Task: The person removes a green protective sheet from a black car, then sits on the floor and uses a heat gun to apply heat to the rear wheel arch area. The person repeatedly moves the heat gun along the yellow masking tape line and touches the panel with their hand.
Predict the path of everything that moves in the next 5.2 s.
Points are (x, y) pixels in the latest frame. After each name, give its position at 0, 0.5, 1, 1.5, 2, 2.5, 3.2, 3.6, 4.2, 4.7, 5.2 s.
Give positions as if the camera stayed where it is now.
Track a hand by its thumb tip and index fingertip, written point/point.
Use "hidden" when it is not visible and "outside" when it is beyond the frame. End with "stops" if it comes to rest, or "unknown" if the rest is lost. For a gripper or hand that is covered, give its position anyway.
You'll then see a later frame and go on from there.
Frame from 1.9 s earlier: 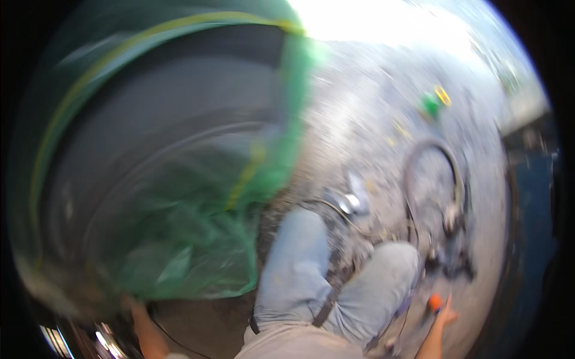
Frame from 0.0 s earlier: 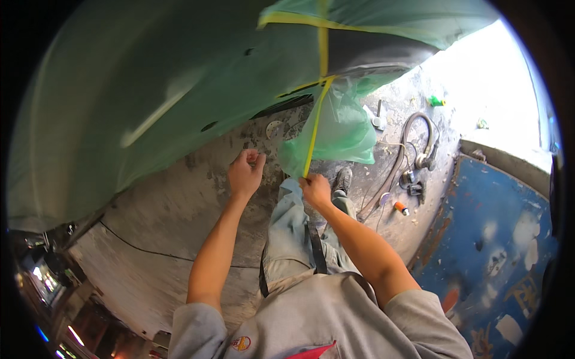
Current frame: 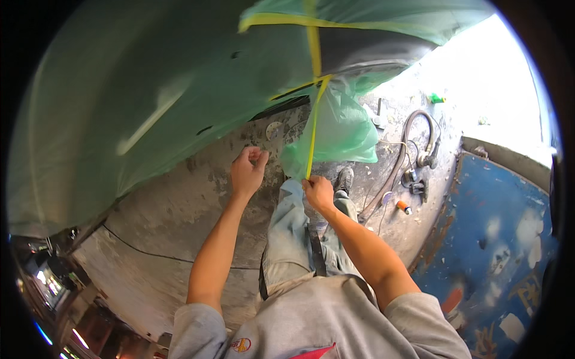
green plastic masking sheet with yellow tape: (336, 133) (353, 134) (369, 132) (408, 170) (439, 175) (460, 163) (488, 137) (511, 125) (522, 122) hidden hidden
left hand: (266, 154)/(259, 151) (333, 127)/(322, 120) (382, 148)/(373, 140) (403, 113)/(392, 100) (422, 91)/(419, 91) (475, 120)/(473, 123) (533, 159)/(530, 158) (484, 85)/(483, 90) (502, 58)/(502, 67) unknown
right hand: (302, 181)/(305, 184) (344, 206)/(345, 209) (432, 231)/(431, 232) (476, 243)/(473, 245) (517, 223)/(515, 223) (531, 201)/(529, 201) (529, 139)/(525, 131) unknown

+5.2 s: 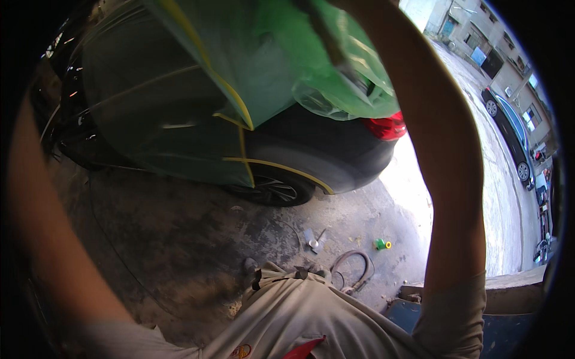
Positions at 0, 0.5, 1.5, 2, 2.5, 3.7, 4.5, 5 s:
green plastic masking sheet with yellow tape: (305, 58) (146, 76) (145, 173) (158, 80) (171, 66) (137, 254) (93, 250) (94, 264)
right hand: outside (69, 122)/(75, 114) (125, 149)/(124, 144) outside outside (133, 249)/(137, 241) (89, 275)/(86, 267) (87, 276)/(84, 272)

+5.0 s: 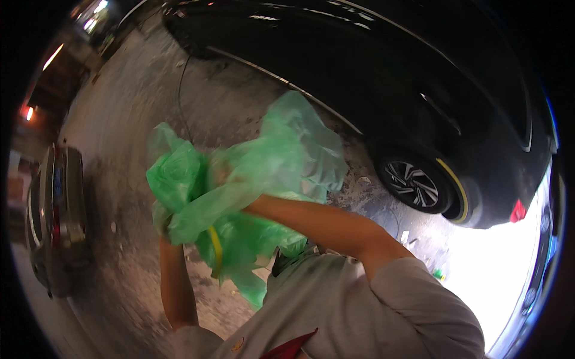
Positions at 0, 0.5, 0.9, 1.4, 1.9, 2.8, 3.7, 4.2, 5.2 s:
green plastic masking sheet with yellow tape: (234, 188) (230, 179) (212, 151) (248, 114) (263, 121) (240, 112) (311, 209) (275, 191) (367, 169)
left hand: (172, 187)/(172, 176) (175, 168)/(172, 161) (332, 208)/(329, 199) (247, 138)/(260, 134) (224, 120)/(234, 123) (232, 110)/(238, 118) (312, 206)/(315, 217) (298, 178)/(301, 194) (370, 168)/(370, 172)
right hand: (208, 201)/(201, 192) (223, 156)/(219, 145) (218, 82)/(213, 74) (318, 73)/(313, 65) (267, 127)/(260, 116) (263, 87)/(271, 97) (314, 242)/(316, 234) (275, 188)/(287, 185) (363, 171)/(385, 173)

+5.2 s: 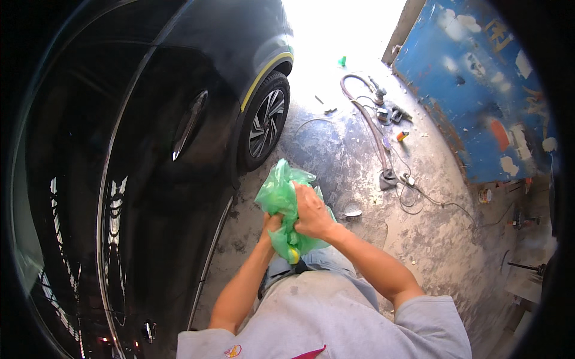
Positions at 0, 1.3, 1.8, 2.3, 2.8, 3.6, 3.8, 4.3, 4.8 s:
green plastic masking sheet with yellow tape: (289, 208) (405, 98) (378, 90) (353, 115) (343, 127) (335, 123) (350, 116) (358, 115) (362, 111)
white spray can cap: hidden (329, 104) (329, 104) (329, 104) (324, 110) (412, 133) (408, 133) (406, 134) (404, 145)
left hand: (288, 206)/(290, 199) (376, 73)/(381, 89) (383, 91)/(377, 97) (353, 110)/(347, 113) (340, 124)/(334, 125) (332, 117)/(328, 119) (348, 110)/(345, 112) (356, 109)/(353, 111) (354, 106)/(348, 102)
right hand: (295, 216)/(292, 187) (408, 92)/(409, 94) (381, 88)/(389, 86) (370, 114)/(371, 118) (323, 111)/(331, 121) (410, 139)/(419, 142) (405, 140)/(413, 141) (401, 142)/(410, 142) (399, 154)/(407, 157)

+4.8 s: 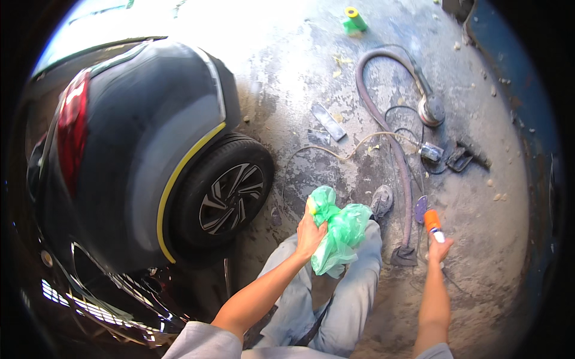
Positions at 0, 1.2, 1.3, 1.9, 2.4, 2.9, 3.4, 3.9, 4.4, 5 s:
green plastic masking sheet with yellow tape: (337, 229) (307, 326) (334, 326) outside (504, 331) hidden hidden hidden hidden hidden
orange spray can: (433, 223) outside outside outside outside hidden hidden hidden hidden hidden
white spray can cap: (438, 236) outside outside outside outside hidden hidden hidden hidden hidden
left hand: (322, 220)/(316, 203) (297, 331)/(298, 317) (320, 330)/(320, 321) outside/(459, 358) (505, 334)/(507, 325) unknown
right hand: (431, 234)/(445, 238) outside outside outside outside unknown

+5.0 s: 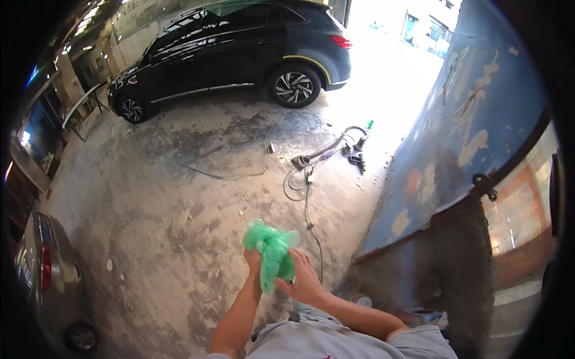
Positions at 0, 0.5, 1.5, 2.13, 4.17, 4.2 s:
green plastic masking sheet with yellow tape: (271, 250) (254, 165) (293, 88) (338, 105) (404, 94) (404, 94)
left hand: (261, 238)/(261, 233) (242, 159)/(246, 157) (287, 92)/(291, 89) (305, 81)/(305, 84) (371, 68)/(369, 70) (370, 68)/(368, 70)
right hand: (281, 277)/(289, 261) (258, 181)/(261, 184) (296, 83)/(298, 89) (341, 103)/(346, 106) (401, 92)/(405, 97) (401, 92)/(406, 96)

